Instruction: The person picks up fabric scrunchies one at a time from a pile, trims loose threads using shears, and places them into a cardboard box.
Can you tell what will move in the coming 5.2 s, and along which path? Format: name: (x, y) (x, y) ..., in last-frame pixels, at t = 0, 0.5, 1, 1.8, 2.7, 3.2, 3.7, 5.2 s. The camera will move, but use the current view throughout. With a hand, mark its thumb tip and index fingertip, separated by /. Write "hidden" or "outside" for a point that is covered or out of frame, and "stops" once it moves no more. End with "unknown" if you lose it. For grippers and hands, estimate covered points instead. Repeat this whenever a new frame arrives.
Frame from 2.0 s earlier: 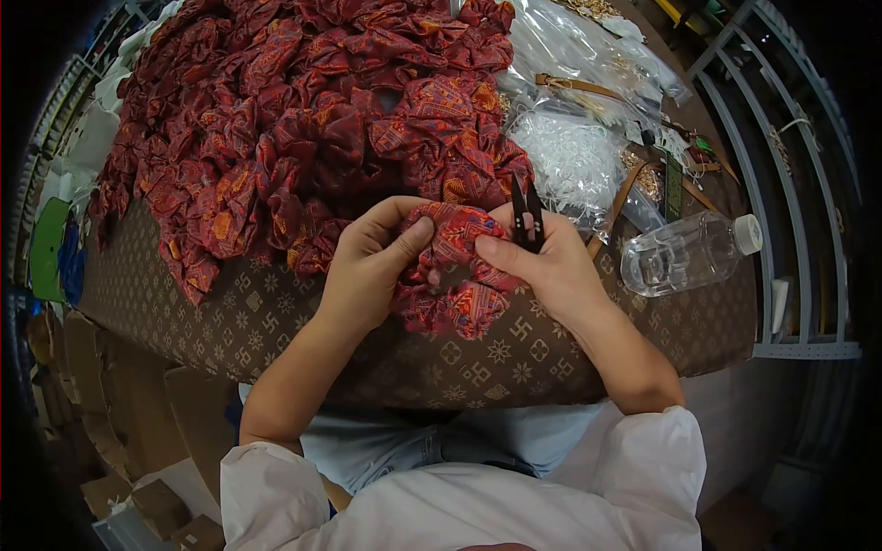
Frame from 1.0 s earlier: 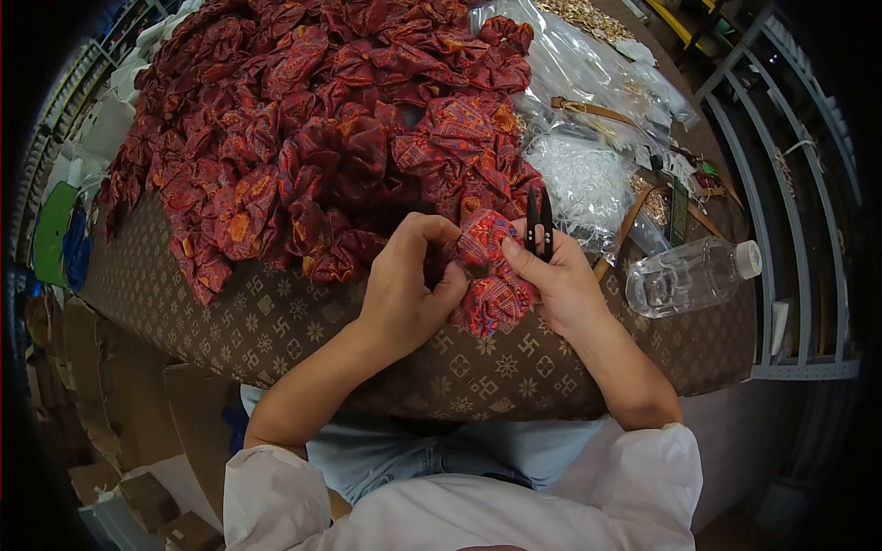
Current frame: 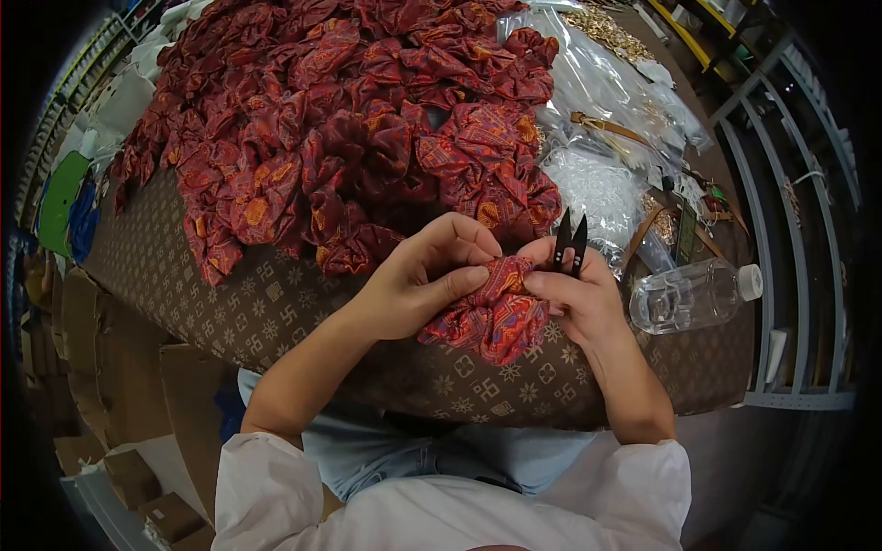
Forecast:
red patterned scrunchie: (493, 310) (497, 304) (495, 300) (487, 280) (500, 259) (473, 247) (482, 243) (493, 249)
black thread shears: (569, 247) (562, 253) (581, 249) (552, 248) (574, 236) (547, 260) (542, 259) (547, 246)
left hand: (484, 275)/(488, 249) (491, 276)/(489, 259) (478, 269)/(485, 264) (480, 254)/(466, 245) (471, 257)/(462, 233) (439, 238)/(438, 209) (448, 240)/(446, 215) (460, 251)/(459, 220)
right hand: (530, 279)/(518, 261) (525, 275)/(517, 258) (530, 274)/(524, 261) (509, 267)/(524, 241) (528, 252)/(539, 223) (505, 273)/(521, 240) (503, 272)/(517, 237) (517, 267)/(518, 232)

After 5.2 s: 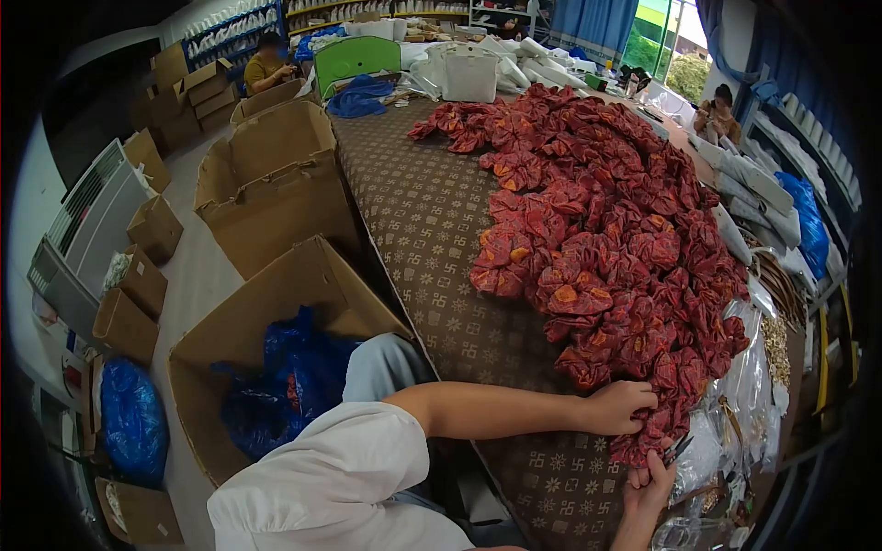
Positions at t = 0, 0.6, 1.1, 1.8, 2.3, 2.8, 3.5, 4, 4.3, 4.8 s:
red patterned scrunchie: (650, 434) (649, 433) (652, 432) (660, 414) (657, 437) (660, 449) (645, 458) (639, 448) stops
black thread shears: (674, 452) (675, 451) (676, 450) (693, 451) (686, 450) (703, 450) (681, 451) (668, 453) (693, 451) (689, 451)
left hand: (635, 422)/(651, 407) (635, 425)/(650, 409) (635, 426)/(651, 409) (647, 389)/(650, 376) (645, 430)/(652, 412) (642, 430)/(657, 412) (647, 469)/(680, 421) (657, 438)/(665, 425) (658, 405)/(659, 415) (660, 416)/(655, 422)
right hand: (654, 451)/(666, 435) (658, 447)/(670, 433) (658, 448)/(669, 435) (666, 452)/(681, 451) (655, 446)/(679, 435) (692, 455)/(689, 442) (661, 456)/(659, 444) (647, 449)/(665, 437) (676, 450)/(675, 442) (674, 450)/(670, 442)

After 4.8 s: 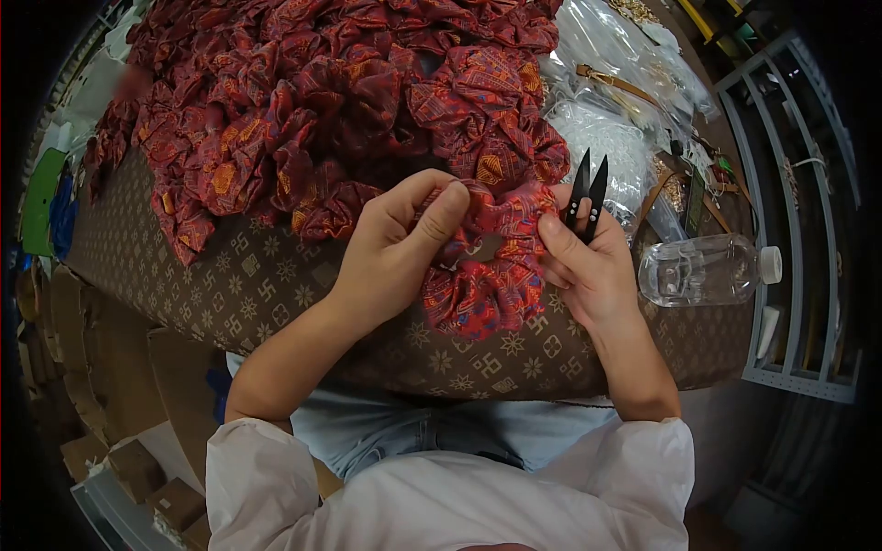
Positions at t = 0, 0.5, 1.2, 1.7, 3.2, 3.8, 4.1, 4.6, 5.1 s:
red patterned scrunchie: (485, 259) (502, 234) (499, 232) (516, 235) (517, 244) (498, 245) (495, 229) (496, 269) (511, 272)
black thread shears: (586, 198) (572, 189) (604, 186) (564, 200) (607, 183) (589, 201) (580, 192) (571, 213) (585, 211)
left hand: (464, 195)/(476, 201) (472, 195)/(468, 191) (421, 185)/(423, 190) (498, 226)/(483, 153) (472, 277)/(473, 215) (500, 241)/(486, 192) (483, 212)/(480, 190) (515, 257)/(511, 232) (510, 249)/(513, 243)
right hand: (551, 220)/(538, 201) (530, 239)/(524, 192) (583, 241)/(558, 184) (528, 252)/(524, 209) (595, 217)/(562, 184) (543, 228)/(548, 196) (546, 225)/(538, 195) (542, 245)/(531, 218) (541, 233)/(542, 222)

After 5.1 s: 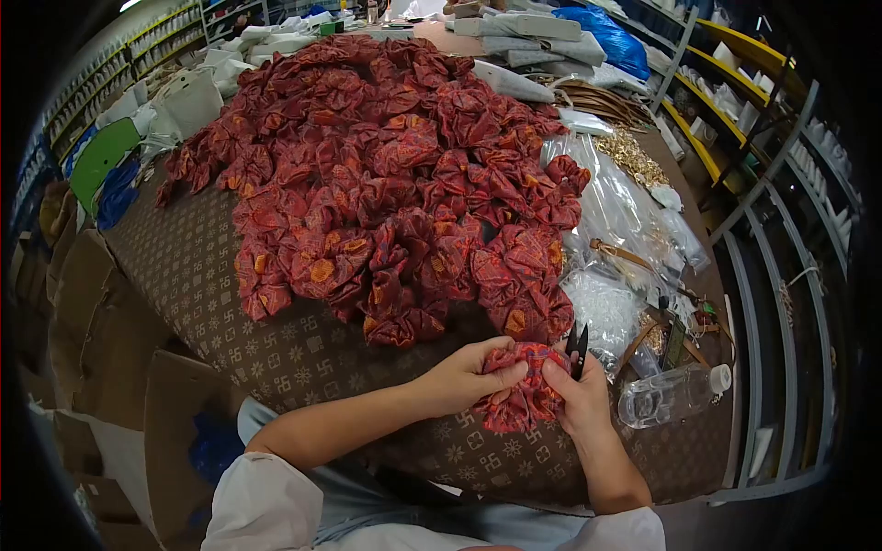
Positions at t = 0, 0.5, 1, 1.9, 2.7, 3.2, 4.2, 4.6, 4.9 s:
red patterned scrunchie: (524, 386) (525, 373) (512, 375) (512, 371) (537, 374) (529, 382) (528, 364) stops
black thread shears: (576, 350) (576, 343) (567, 345) (568, 345) (588, 346) (594, 346) (581, 341) (585, 339) (594, 348)
left hand: (526, 369)/(528, 367) (521, 381)/(527, 338) outside outside (552, 351)/(555, 342) (525, 332)/(540, 350) (519, 331)/(521, 345) (527, 341)/(533, 350) (523, 349)/(528, 336)
right hand: (546, 362)/(548, 356) (541, 355)/(544, 349) (536, 352)/(535, 345) (542, 352)/(536, 345) (562, 350)/(559, 344) (570, 350)/(559, 350) (553, 362)/(552, 351) (564, 361)/(560, 350) (559, 369)/(565, 337)

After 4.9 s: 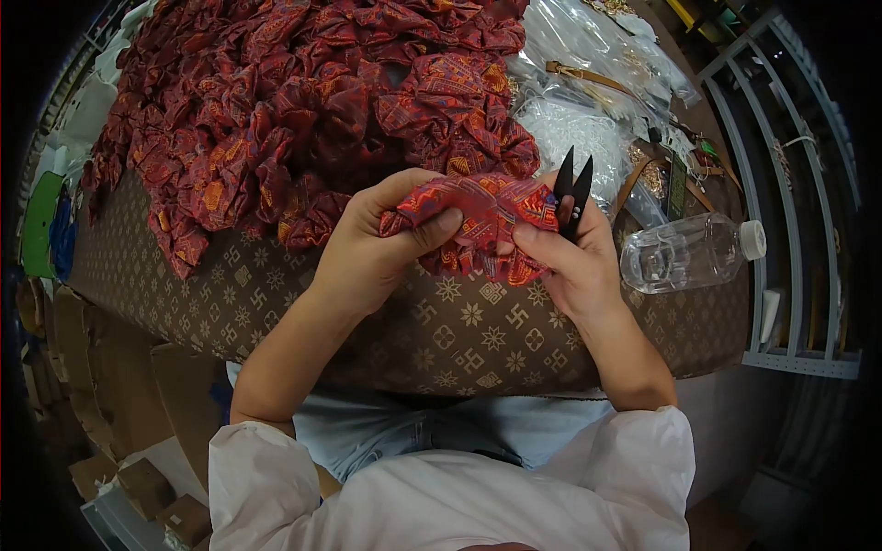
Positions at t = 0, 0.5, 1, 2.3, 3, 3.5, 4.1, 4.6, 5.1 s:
red patterned scrunchie: (475, 225) (479, 232) (483, 244) (490, 243) (482, 265) (477, 253) (474, 221) (465, 230) (465, 230)
black thread shears: (572, 194) (584, 201) (572, 210) (592, 201) (543, 246) (571, 238) (554, 236) (545, 236) (545, 232)
left hand: (455, 212)/(462, 190) (438, 230)/(455, 210) (429, 280)/(458, 280) (465, 260)/(473, 231) (466, 268)/(460, 246) (474, 263)/(457, 233) (449, 250)/(443, 246) (459, 276)/(448, 273) (458, 276)/(442, 277)
right hand: (523, 233)/(523, 183) (539, 242)/(535, 211) (561, 245)/(533, 208) (524, 233)/(530, 210) (500, 263)/(494, 245) (516, 244)/(515, 233) (501, 250)/(519, 233) (501, 239)/(508, 210) (500, 240)/(507, 211)

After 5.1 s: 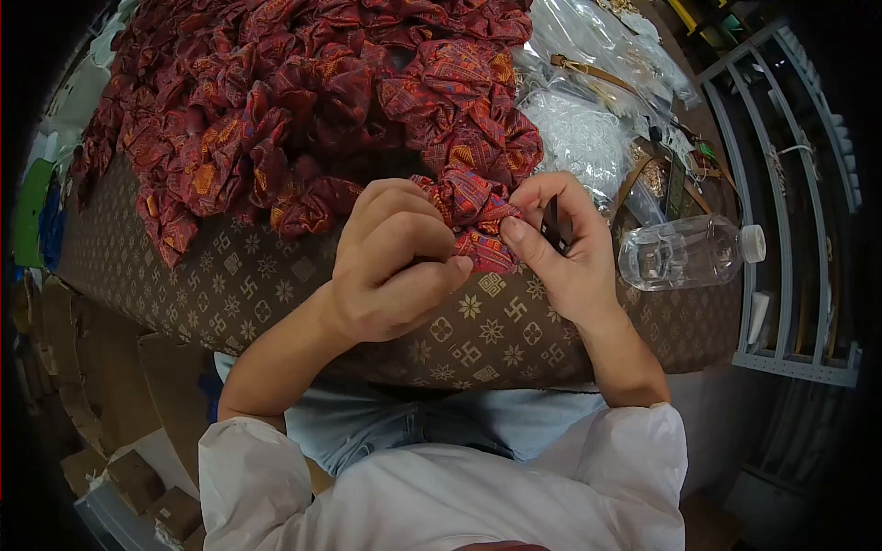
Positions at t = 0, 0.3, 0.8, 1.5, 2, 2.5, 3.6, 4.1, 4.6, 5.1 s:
red patterned scrunchie: (473, 220) (480, 219) (474, 243) (472, 239) (479, 248) (483, 263) (479, 183) (474, 212) (514, 236) (494, 215)
black thread shears: (554, 226) (577, 219) (541, 238) (533, 200) (556, 182) (546, 198) (564, 178) (588, 173) (586, 183) (575, 184)
left hand: (465, 268)/(449, 268) (463, 271)/(456, 271) (465, 197)/(463, 182) (477, 209)/(476, 217) (447, 167)/(475, 212) (466, 192)/(484, 231) (437, 151)/(467, 154) (411, 148)/(434, 146) (486, 208)/(482, 142) (467, 190)/(474, 186)
right hand: (508, 232)/(515, 203) (521, 223)/(535, 198) (486, 259)/(501, 209) (484, 252)/(498, 183) (547, 225)/(511, 180) (509, 252)/(505, 250) (529, 197)/(523, 168) (541, 204)/(535, 182) (534, 215)/(528, 201) (518, 208)/(523, 171)

